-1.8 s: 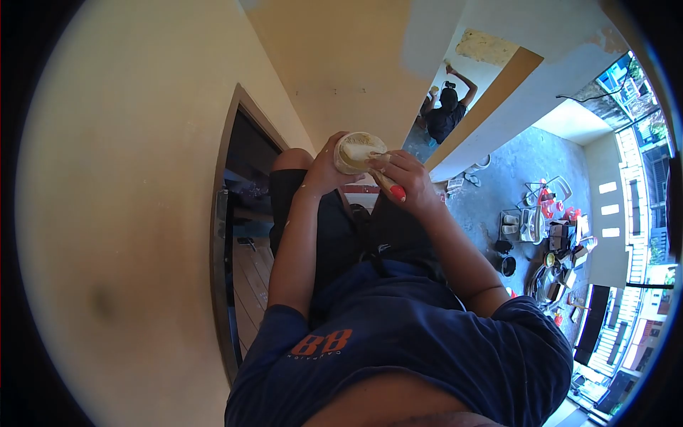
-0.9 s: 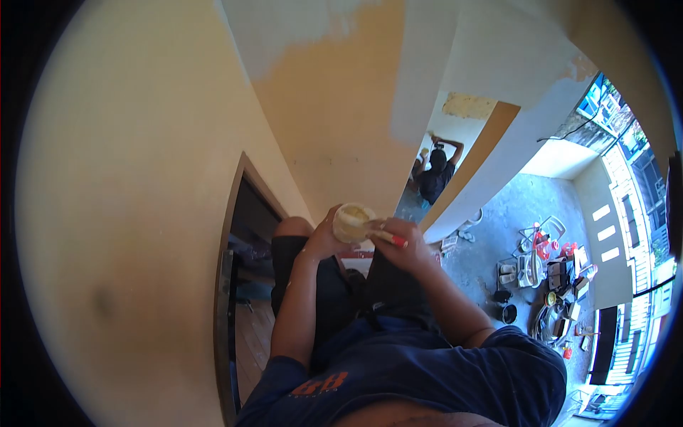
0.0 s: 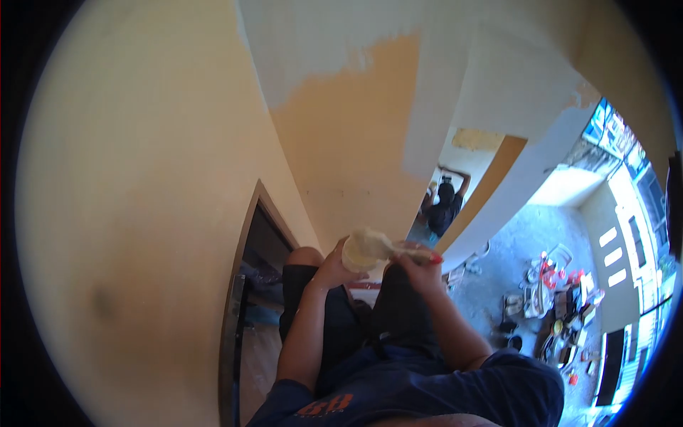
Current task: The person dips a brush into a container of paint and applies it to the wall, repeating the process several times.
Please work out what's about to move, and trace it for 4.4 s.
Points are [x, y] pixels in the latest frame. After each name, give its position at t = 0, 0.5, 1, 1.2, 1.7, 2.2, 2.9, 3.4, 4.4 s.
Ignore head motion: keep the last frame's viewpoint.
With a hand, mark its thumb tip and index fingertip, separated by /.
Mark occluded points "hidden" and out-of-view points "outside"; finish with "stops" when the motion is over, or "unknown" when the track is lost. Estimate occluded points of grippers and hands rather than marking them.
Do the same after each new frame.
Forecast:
clear plastic paint cup: [360, 255] [358, 255] [356, 252] [356, 249] [362, 241] [368, 235] stops
paintbrush with red-tipped handle: [395, 251] [398, 245] [392, 242] [393, 237] [433, 155] [419, 36] [416, 19] [405, 100] [400, 118]
left hand: [367, 276]/[355, 236] [368, 275]/[359, 237] [370, 274]/[355, 234] [369, 271]/[352, 231] [371, 264]/[357, 227] [374, 258]/[362, 222] stops
right hand: [394, 257]/[394, 249] [407, 247]/[405, 239] [402, 243]/[403, 237] [400, 242]/[400, 232] [445, 159]/[440, 155] [423, 45]/[415, 32] [421, 22]/[415, 14] [410, 106]/[400, 96] [405, 123]/[399, 117]

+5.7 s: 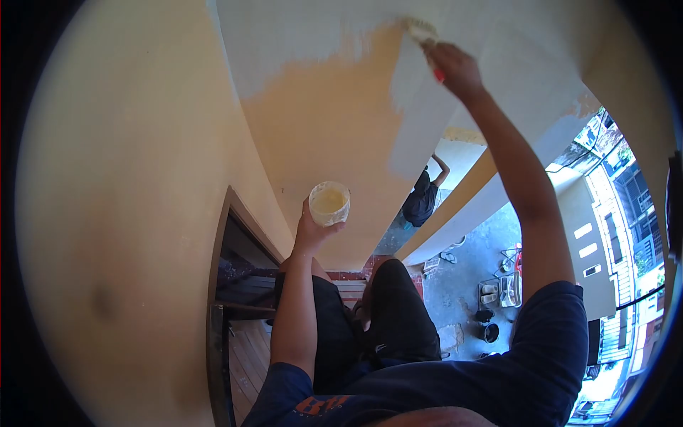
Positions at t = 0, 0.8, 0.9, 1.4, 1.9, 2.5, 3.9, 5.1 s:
paintbrush with red-tipped handle: [428, 47] [415, 62] [404, 95] [402, 101] [392, 136] [408, 107] [387, 158] [399, 128]
right hand: [431, 60]/[424, 47] [418, 75]/[410, 63] [409, 110]/[400, 98] [409, 107]/[401, 97] [394, 146]/[389, 136] [412, 115]/[404, 105] [391, 169]/[385, 162] [401, 139]/[395, 128]

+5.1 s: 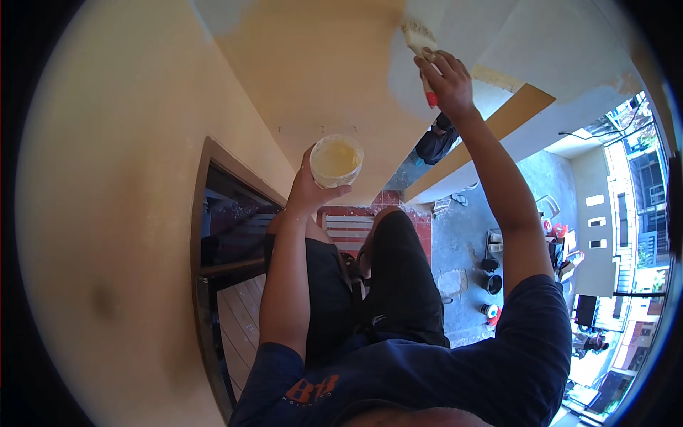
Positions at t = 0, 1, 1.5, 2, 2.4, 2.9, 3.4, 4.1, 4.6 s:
clear plastic paint cup: [336, 160] [333, 160] [310, 145] [314, 141] [312, 142] [315, 146] [320, 147] stops
paintbrush with red-tipped handle: [424, 59] [402, 99] [411, 80] [390, 117] [420, 48] [401, 88] [382, 119] [387, 110] [408, 59]
left hand: [349, 189]/[325, 145] [348, 191]/[325, 148] [330, 165]/[305, 138] [336, 162]/[304, 135] [335, 162]/[304, 134] [336, 168]/[303, 136] [340, 171]/[308, 136] stops
right hand: [425, 72]/[418, 57] [405, 112]/[399, 102] [413, 92]/[406, 83] [392, 128]/[388, 122] [419, 64]/[413, 54] [399, 103]/[394, 93] [384, 129]/[380, 123] [388, 125]/[383, 118] [407, 73]/[401, 64]

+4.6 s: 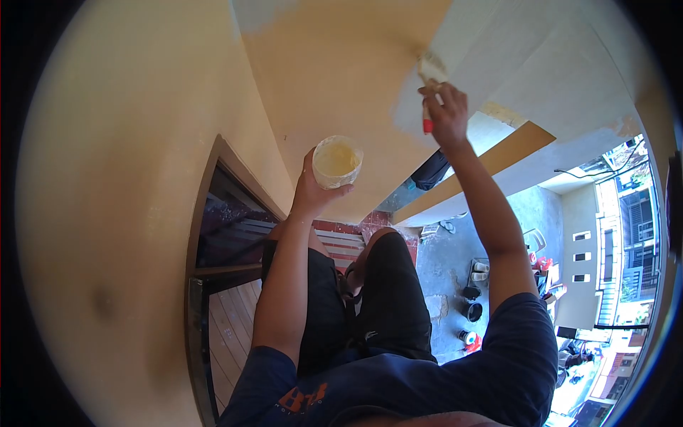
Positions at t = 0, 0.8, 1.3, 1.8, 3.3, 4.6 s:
paintbrush with red-tipped handle: [430, 88] [416, 107] [412, 120] [397, 144] hidden [462, 60]
right hand: [426, 101]/[423, 91] [413, 124]/[410, 115] [412, 133]/[407, 125] [397, 153]/[395, 147] unknown

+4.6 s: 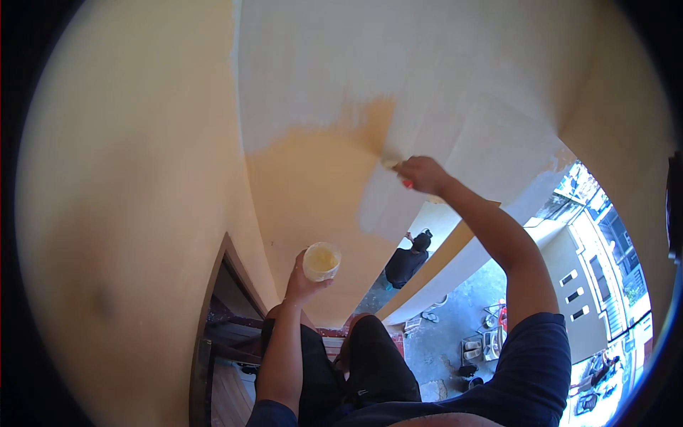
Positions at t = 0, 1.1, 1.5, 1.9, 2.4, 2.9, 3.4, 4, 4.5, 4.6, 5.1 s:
paintbrush with red-tipped handle: [398, 170] [397, 164] [373, 213] [365, 234] [362, 238] [378, 213] [369, 222] [416, 135] [425, 117] [444, 79] [397, 145]
right hand: [406, 173]/[397, 164] [397, 172]/[395, 164] [375, 223]/[369, 212] [368, 241]/[364, 233] [361, 247]/[358, 239] [378, 224]/[374, 214] [373, 229]/[368, 224] [418, 150]/[410, 139] [430, 124]/[426, 117] [442, 89]/[439, 81] [404, 150]/[396, 143]

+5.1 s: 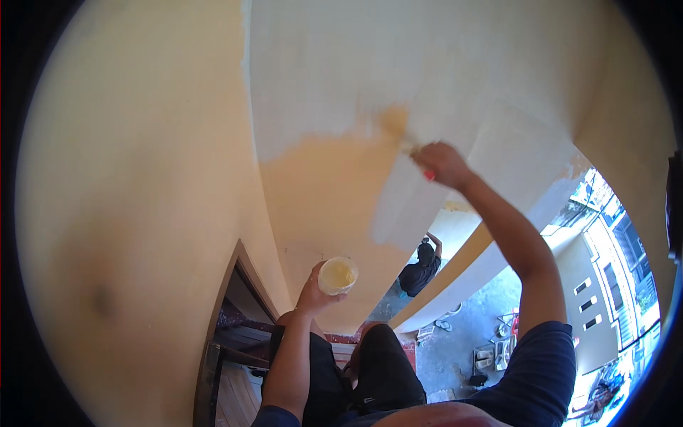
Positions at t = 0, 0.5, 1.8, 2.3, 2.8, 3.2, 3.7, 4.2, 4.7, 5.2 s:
clear plastic paint cup: [337, 275] [336, 275] [317, 282] [318, 285] [317, 283] [322, 284] [333, 295] [341, 313] [343, 318] [343, 321]
paintbrush with red-tipped handle: [416, 154] [418, 157] [380, 329] [381, 324] [383, 323] [384, 321] [386, 317] [383, 323] [405, 306] [387, 332]
left hand: [346, 295]/[327, 261] [346, 296]/[326, 262] [335, 301]/[305, 273] [337, 301]/[309, 276] [335, 297]/[307, 272] [339, 302]/[312, 274] [346, 317]/[319, 281] [352, 335]/[326, 297] [351, 339]/[328, 300] [351, 340]/[333, 302]
right hand: [423, 159]/[416, 151] [419, 172]/[413, 163] [384, 324]/[384, 320] [386, 324]/[387, 323] [390, 320]/[386, 319] [393, 319]/[387, 318] [395, 318]/[389, 318] [392, 320]/[388, 321] [419, 312]/[412, 304] [395, 338]/[393, 326]

